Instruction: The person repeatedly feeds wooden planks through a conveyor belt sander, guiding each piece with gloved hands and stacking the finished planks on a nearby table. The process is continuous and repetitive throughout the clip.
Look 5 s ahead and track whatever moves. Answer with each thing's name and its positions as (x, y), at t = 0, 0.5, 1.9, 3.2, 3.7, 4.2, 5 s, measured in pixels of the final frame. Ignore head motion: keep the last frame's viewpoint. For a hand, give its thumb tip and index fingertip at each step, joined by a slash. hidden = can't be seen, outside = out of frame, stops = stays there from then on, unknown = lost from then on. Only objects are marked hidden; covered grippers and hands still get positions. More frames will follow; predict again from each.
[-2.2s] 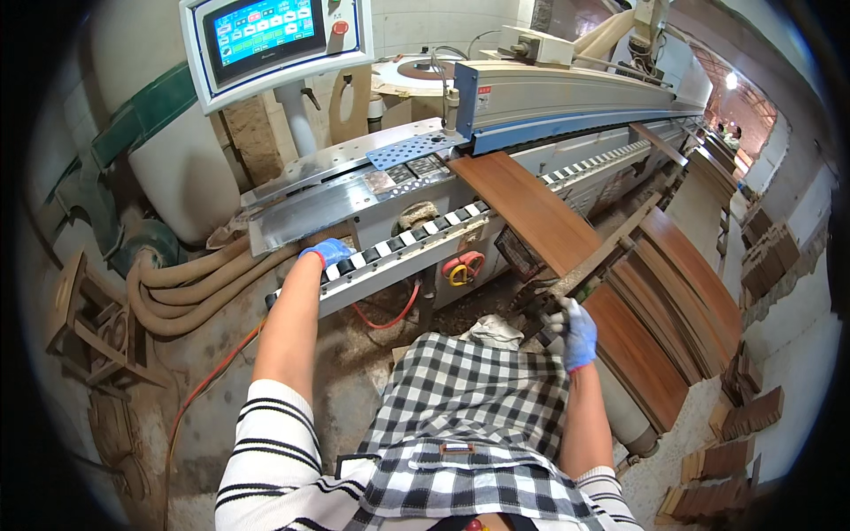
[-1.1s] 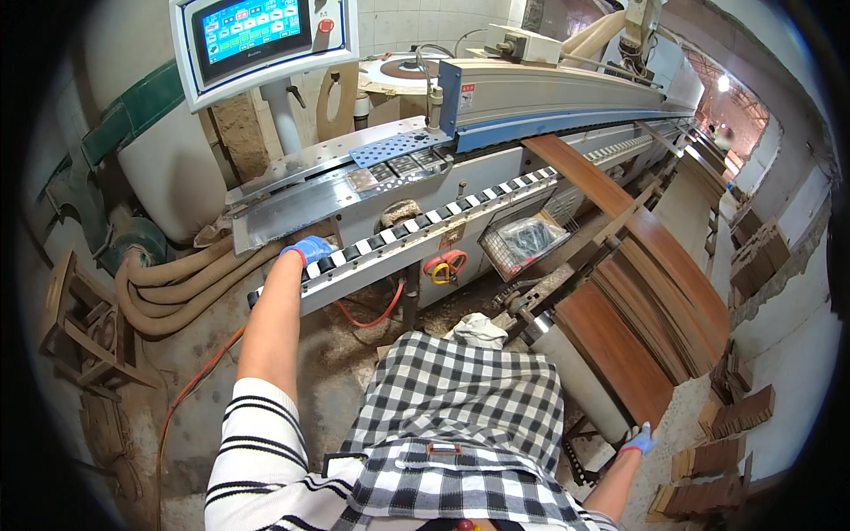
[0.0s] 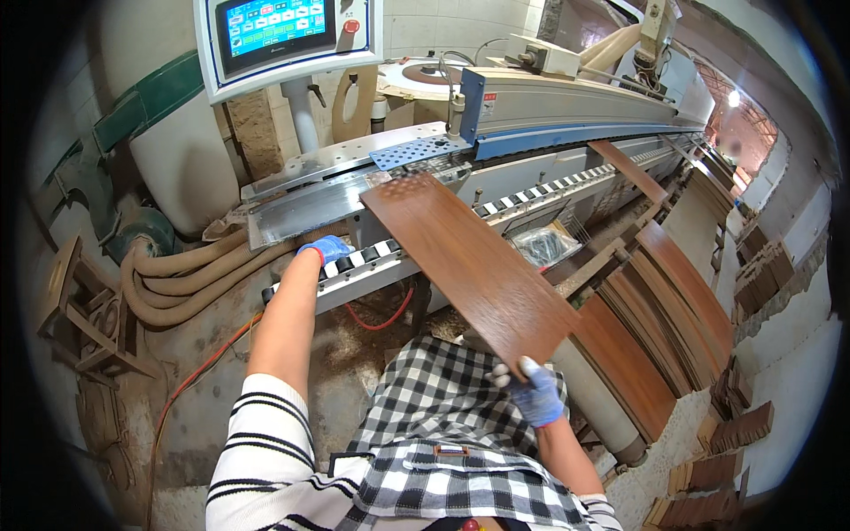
brown wooden plank: (471, 268) (404, 254) (666, 157) stops
brown wooden plank: (627, 364) (627, 364) (627, 364) (610, 372) (526, 282) (399, 255) (443, 238)
right hand: (529, 360)/(509, 358) (431, 358)/(413, 368) (580, 302)/(572, 298) (613, 450)/(610, 446) (576, 381)/(569, 371) (437, 367)/(421, 363) (481, 333)/(466, 342)

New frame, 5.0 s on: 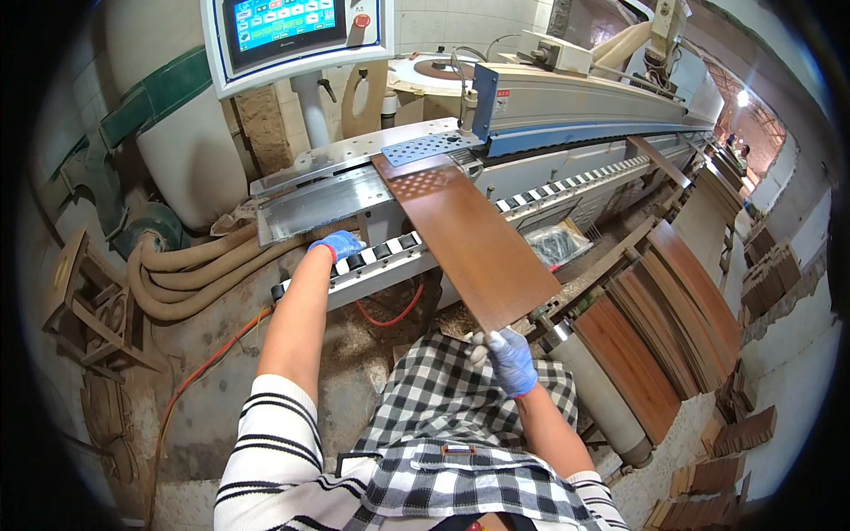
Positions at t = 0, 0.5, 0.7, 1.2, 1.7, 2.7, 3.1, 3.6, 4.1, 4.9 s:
brown wooden plank: (465, 239) (530, 219) (685, 160) stops
brown wooden plank: (630, 366) (630, 366) (630, 366) (627, 361) (624, 369) (499, 272) (423, 258) (439, 250) (506, 227) (652, 178)
right hand: (492, 332)/(477, 341) (560, 290)/(547, 296) (587, 305)/(579, 303) (657, 425)/(665, 432) (639, 445)/(642, 443) (559, 363)/(544, 359) (455, 354)/(434, 349) (463, 348)/(448, 356) (539, 303)/(523, 314) (656, 435)/(661, 441)

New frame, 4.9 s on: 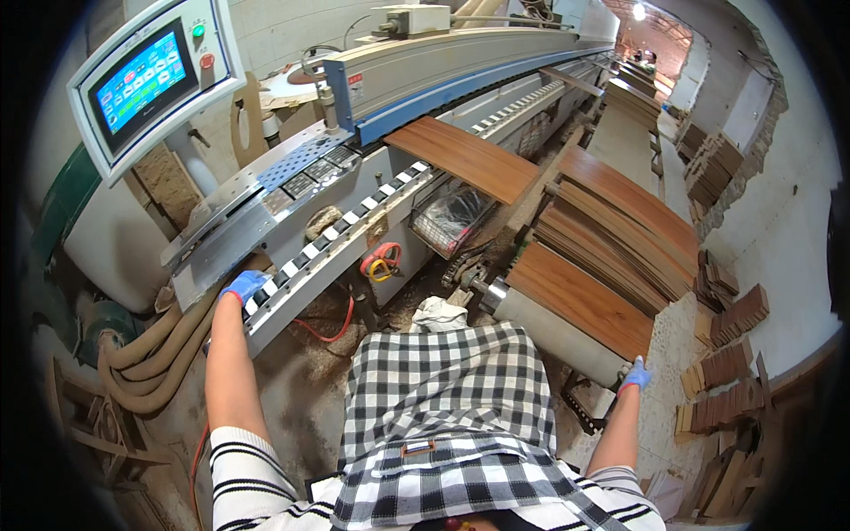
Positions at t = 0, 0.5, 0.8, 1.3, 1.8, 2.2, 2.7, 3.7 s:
brown wooden plank: (582, 299) (578, 305) (572, 319) (510, 279) (319, 263) (277, 274) (330, 246) (524, 101)
brown wooden plank: hidden hidden (564, 312) (564, 312) (564, 312) (564, 312) (564, 312) (579, 299)
right hand: (640, 356)/(649, 360) (625, 375)/(628, 373) (600, 389)/(599, 383) (587, 374)/(581, 349) (414, 314)/(402, 324) (376, 362)/(365, 354) (410, 324)/(403, 333) (628, 346)/(640, 350)

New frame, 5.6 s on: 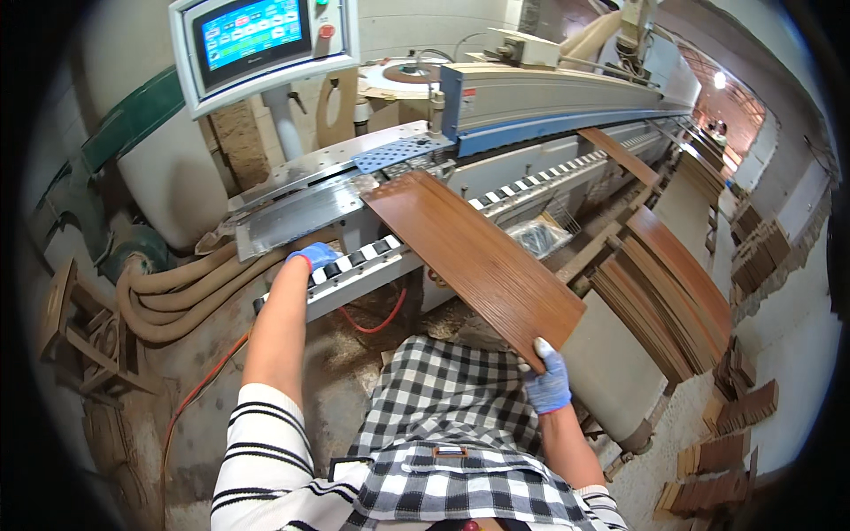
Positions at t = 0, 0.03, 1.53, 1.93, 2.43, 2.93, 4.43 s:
brown wooden plank: (475, 263) (466, 263) (491, 224) (651, 145) stops
brown wooden plank: (684, 265) (684, 265) (684, 265) (684, 265) (681, 267) (684, 281) (416, 246)
left hand: (340, 260)/(334, 262) (342, 260)/(335, 262) (337, 261)/(331, 262) (313, 258)/(315, 262) (286, 255)/(286, 258) (294, 260)/(295, 266) (342, 261)/(332, 262)
right hand: (548, 346)/(541, 340) (535, 342)/(525, 335) (525, 294)/(508, 312) (621, 316)/(619, 311) (718, 330)/(727, 330) (711, 350)/(711, 354) (445, 353)/(430, 351)

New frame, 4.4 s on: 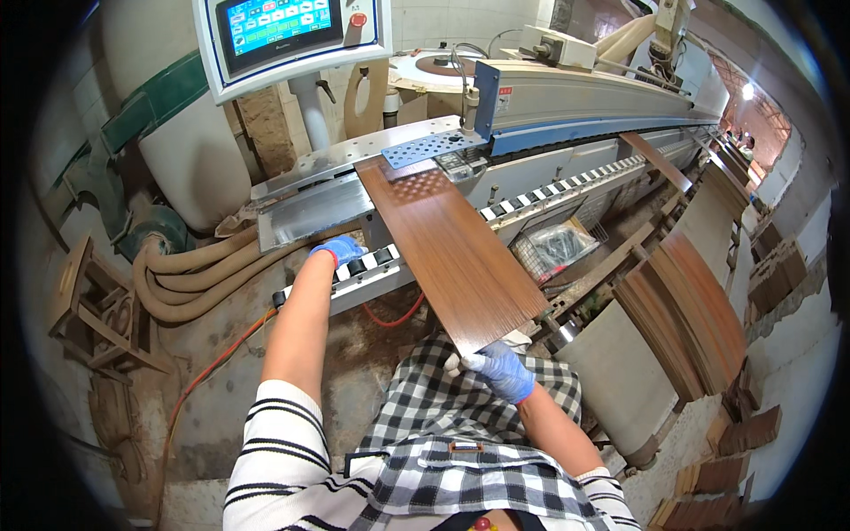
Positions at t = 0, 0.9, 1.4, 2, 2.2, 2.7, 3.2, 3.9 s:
brown wooden plank: (449, 252) (543, 221) (658, 179) stops
brown wooden plank: (700, 295) (700, 295) (700, 295) (701, 294) (699, 296) (679, 325) (513, 269) (442, 252)
left hand: (366, 253)/(356, 254) (349, 256)/(346, 257) (327, 247)/(327, 253) (318, 240)/(318, 248) (329, 246)/(329, 252) (346, 253)/(343, 258) (361, 251)/(351, 252) (367, 250)/(357, 251)
right hand: (467, 359)/(452, 354) (561, 295)/(545, 305) (713, 362)/(724, 364) (728, 370)/(724, 376) (723, 376)/(722, 377) (672, 403)/(674, 391) (566, 359)/(557, 345) (460, 361)/(449, 357)

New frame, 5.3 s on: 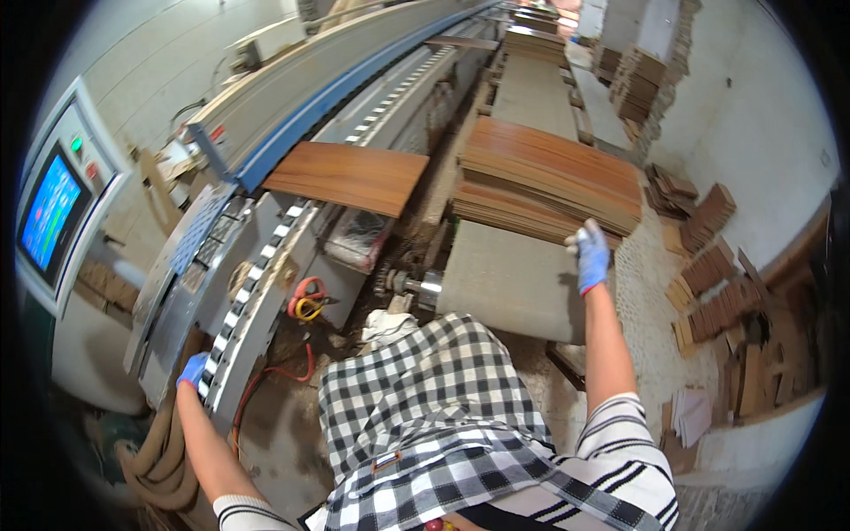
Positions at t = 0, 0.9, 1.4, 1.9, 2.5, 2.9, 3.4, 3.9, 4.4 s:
brown wooden plank: (555, 159) (562, 174) (525, 213) (338, 277) (254, 315) (266, 298) (302, 246) (343, 195) (343, 195)
left hand: (213, 354)/(217, 356) (199, 365)/(202, 365) (219, 358)/(223, 361) (226, 348)/(225, 349) (230, 345)/(228, 347) (228, 345)/(226, 345) (226, 348)/(225, 348) (218, 353)/(222, 356) (202, 357)/(207, 359)
right hand: (582, 232)/(587, 220) (615, 240)/(616, 234) (559, 290)/(544, 295) (425, 349)/(409, 343) (316, 407)/(310, 397) (331, 380)/(332, 377) (361, 314)/(368, 323) (474, 255)/(474, 245) (635, 209)/(640, 210)

